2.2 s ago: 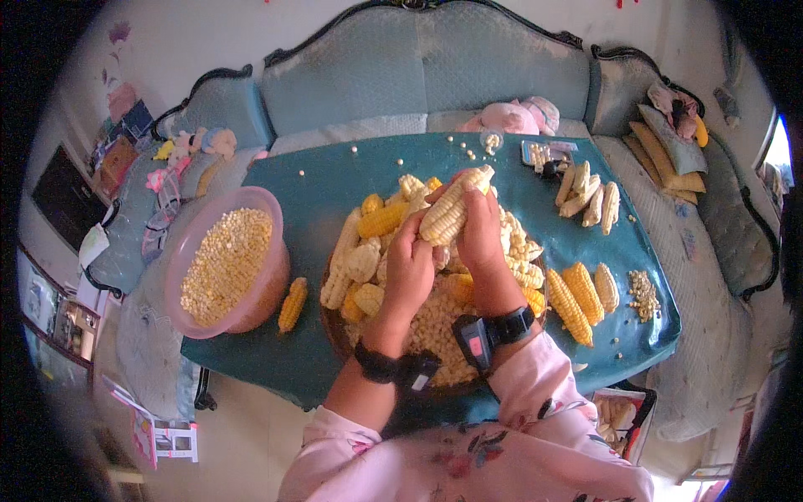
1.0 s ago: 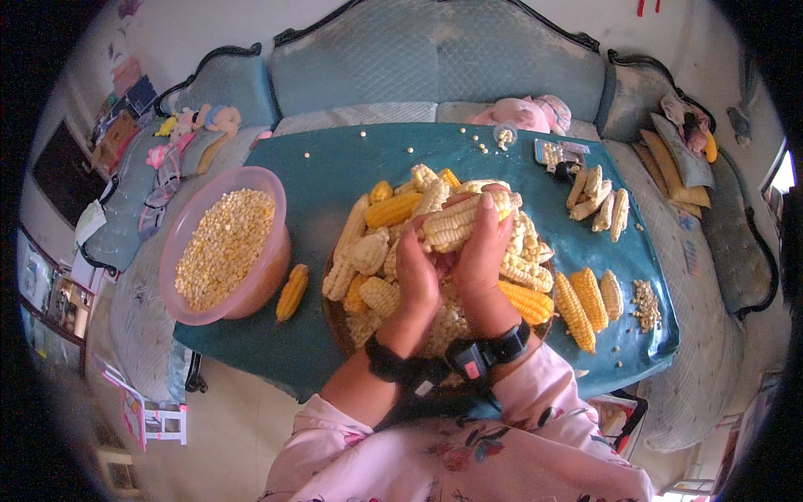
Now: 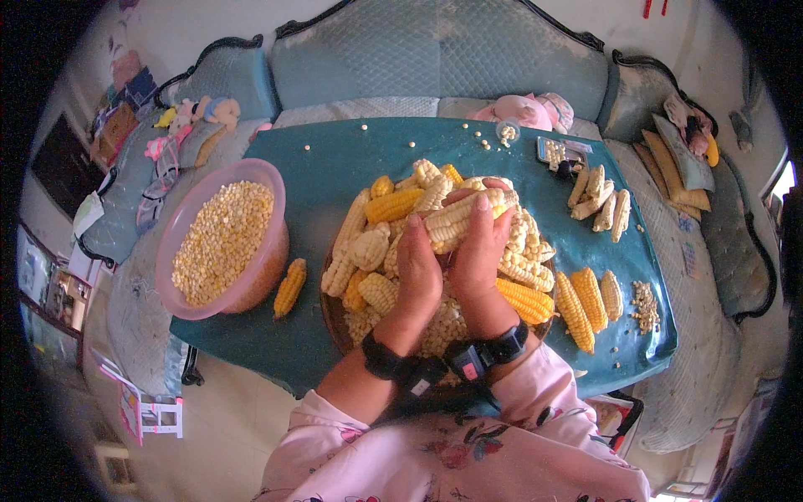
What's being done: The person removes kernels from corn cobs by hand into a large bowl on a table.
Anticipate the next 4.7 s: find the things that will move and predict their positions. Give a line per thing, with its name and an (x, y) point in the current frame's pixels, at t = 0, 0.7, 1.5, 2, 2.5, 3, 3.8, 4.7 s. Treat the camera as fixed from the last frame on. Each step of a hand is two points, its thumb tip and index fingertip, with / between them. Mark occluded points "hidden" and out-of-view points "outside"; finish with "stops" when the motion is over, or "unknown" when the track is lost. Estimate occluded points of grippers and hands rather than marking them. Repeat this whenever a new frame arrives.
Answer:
left hand: (414, 214)/(441, 204) (418, 214)/(438, 204) (420, 216)/(445, 207) (424, 216)/(452, 212) (429, 216)/(456, 217) (429, 216)/(457, 214) (425, 216)/(450, 215) (438, 223)/(454, 212)
right hand: (483, 195)/(484, 184) (486, 184)/(479, 179) (504, 184)/(489, 189) (509, 183)/(494, 188) (494, 188)/(485, 193) (514, 184)/(497, 189) (492, 191)/(481, 196) (511, 183)/(489, 194)

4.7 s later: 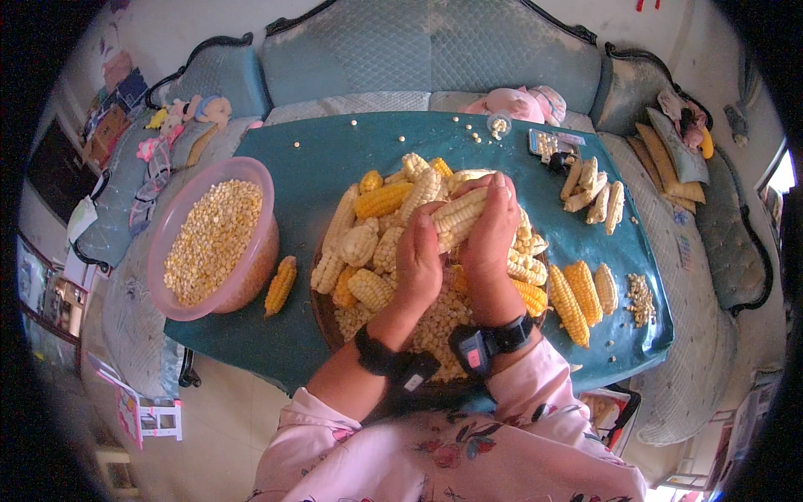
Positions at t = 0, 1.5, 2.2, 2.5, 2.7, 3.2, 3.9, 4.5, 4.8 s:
left hand: (426, 217)/(442, 206) (423, 219)/(438, 214) (432, 219)/(442, 214) (425, 218)/(446, 214) (421, 212)/(445, 212) (427, 212)/(447, 209) (418, 210)/(442, 211) (429, 217)/(444, 208) (451, 231)/(444, 194)
right hand: (500, 175)/(478, 187) (494, 180)/(473, 191) (503, 180)/(480, 191) (506, 180)/(484, 189) (493, 186)/(473, 196) (504, 183)/(481, 191) (489, 179)/(470, 190) (496, 176)/(481, 174) (490, 171)/(475, 153)

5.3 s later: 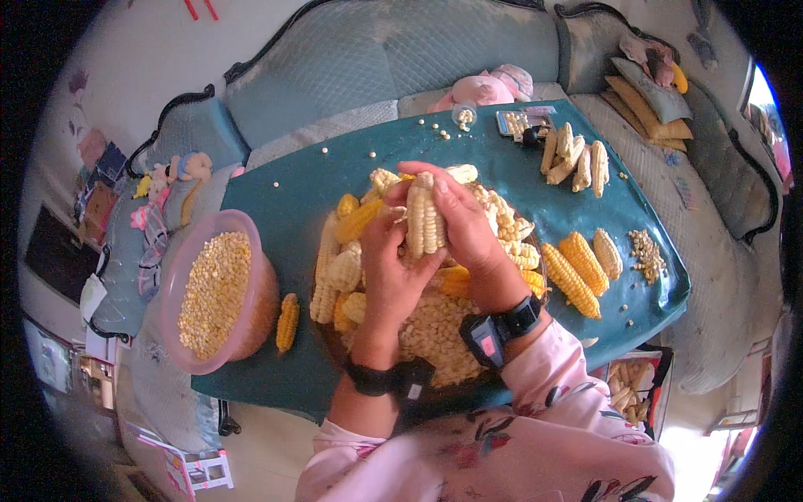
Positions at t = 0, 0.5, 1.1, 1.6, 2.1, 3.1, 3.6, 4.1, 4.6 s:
pale white corn cob: (424, 217) (402, 220) (387, 227) (385, 223) (380, 225) (376, 224) (375, 227) (377, 227) (384, 230)
left hand: (436, 244)/(414, 217) (414, 245)/(411, 208) (380, 230)/(391, 209) (406, 234)/(393, 205) (402, 235)/(390, 210) (395, 230)/(382, 201) (401, 230)/(379, 205) stops
right hand: (440, 181)/(405, 167) (437, 173)/(397, 181) (421, 182)/(388, 192) (417, 188)/(388, 193) (421, 185)/(391, 192) (414, 190)/(390, 195) (413, 191)/(390, 197) (410, 193)/(389, 201) (403, 201)/(387, 199)

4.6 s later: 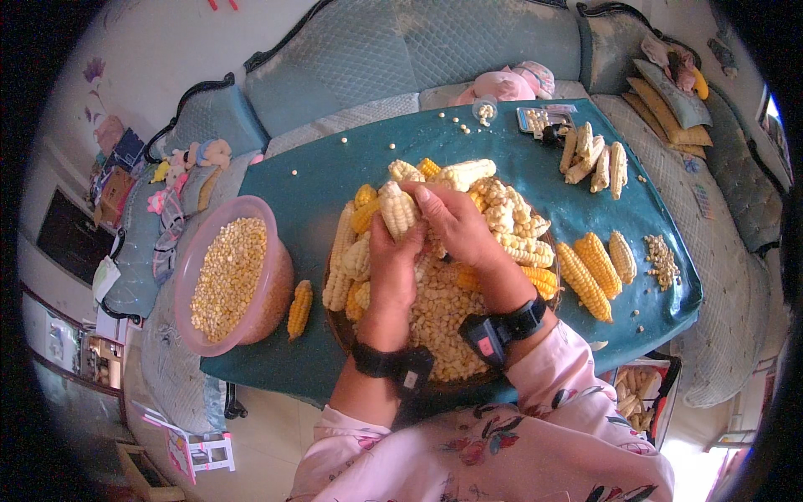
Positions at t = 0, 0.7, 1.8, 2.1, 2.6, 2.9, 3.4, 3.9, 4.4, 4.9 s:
left hand: (420, 222)/(399, 196) (423, 218)/(409, 198) (416, 224)/(406, 195) (430, 225)/(414, 197) (426, 222)/(416, 200) (425, 226)/(420, 201) (427, 229)/(414, 199) (385, 224)/(399, 194) (403, 216)/(390, 196) (389, 214)/(380, 194)
right hand: (421, 192)/(405, 189) (420, 195)/(400, 193) (418, 202)/(396, 200) (421, 199)/(399, 198) (420, 199)/(401, 203) (424, 195)/(400, 199) (422, 201)/(397, 203) (408, 213)/(394, 196) stops

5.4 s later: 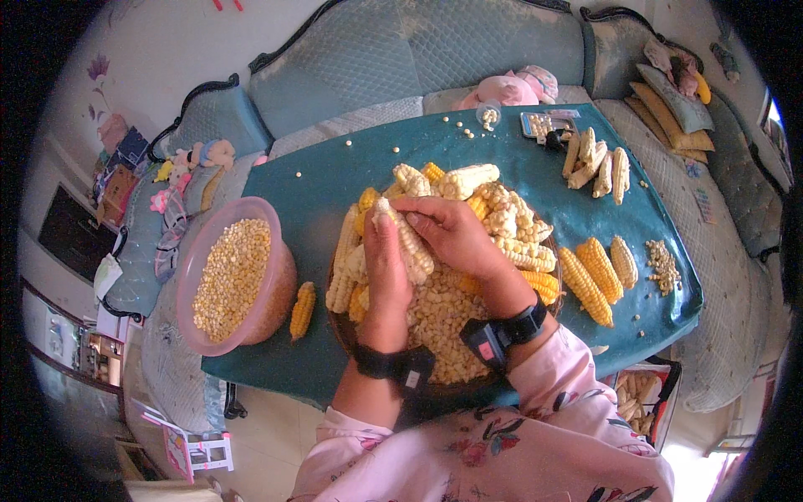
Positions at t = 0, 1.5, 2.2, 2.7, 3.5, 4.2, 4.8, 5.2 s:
pale white corn cob: (405, 240) (403, 227) (424, 214) (417, 242) (425, 241) (437, 221) (433, 219) (425, 220)
left hand: (378, 218)/(387, 199) (432, 228)/(369, 190) (438, 236)/(396, 184) (308, 250)/(311, 237) (317, 274)/(321, 274) (433, 248)/(403, 198) (425, 241)/(417, 202) (411, 239)/(405, 203)
right hand: (410, 220)/(398, 206) (414, 217)/(405, 201) (417, 220)/(417, 210) (415, 208)/(410, 210) (424, 201)/(410, 210) (458, 174)/(422, 183) (449, 181)/(425, 200) (447, 184)/(432, 196)

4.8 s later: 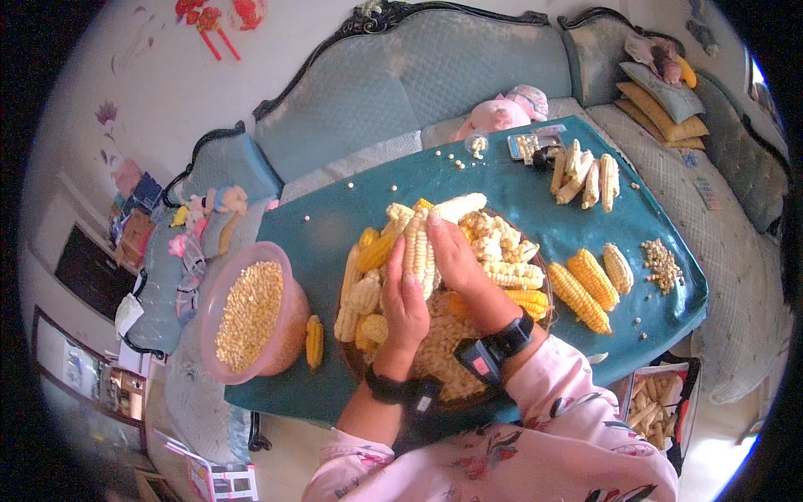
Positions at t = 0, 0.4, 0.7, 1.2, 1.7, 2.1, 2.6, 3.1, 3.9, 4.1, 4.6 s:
pale white corn cob: (419, 251) (413, 253) (401, 245) (396, 249) (383, 248) (383, 250) (385, 249) (382, 250) (368, 249) (392, 249) (418, 255)
left hand: (412, 271)/(403, 238) (400, 271)/(394, 239) (390, 266)/(385, 239) (383, 265)/(386, 235) (378, 261)/(374, 237) (376, 263)/(386, 243) (372, 263)/(385, 240) (368, 263)/(394, 243) (362, 262)/(364, 243) (393, 267)/(382, 241) (433, 271)/(401, 242)
right hand: (429, 216)/(412, 235) (429, 218)/(420, 230) (400, 243)/(407, 239) (406, 238)/(409, 243) (389, 259)/(399, 242) (395, 255)/(397, 243) (397, 249)/(401, 244) (393, 257)/(396, 240) (396, 263)/(401, 260) (414, 236)/(404, 234) (437, 217)/(406, 237)

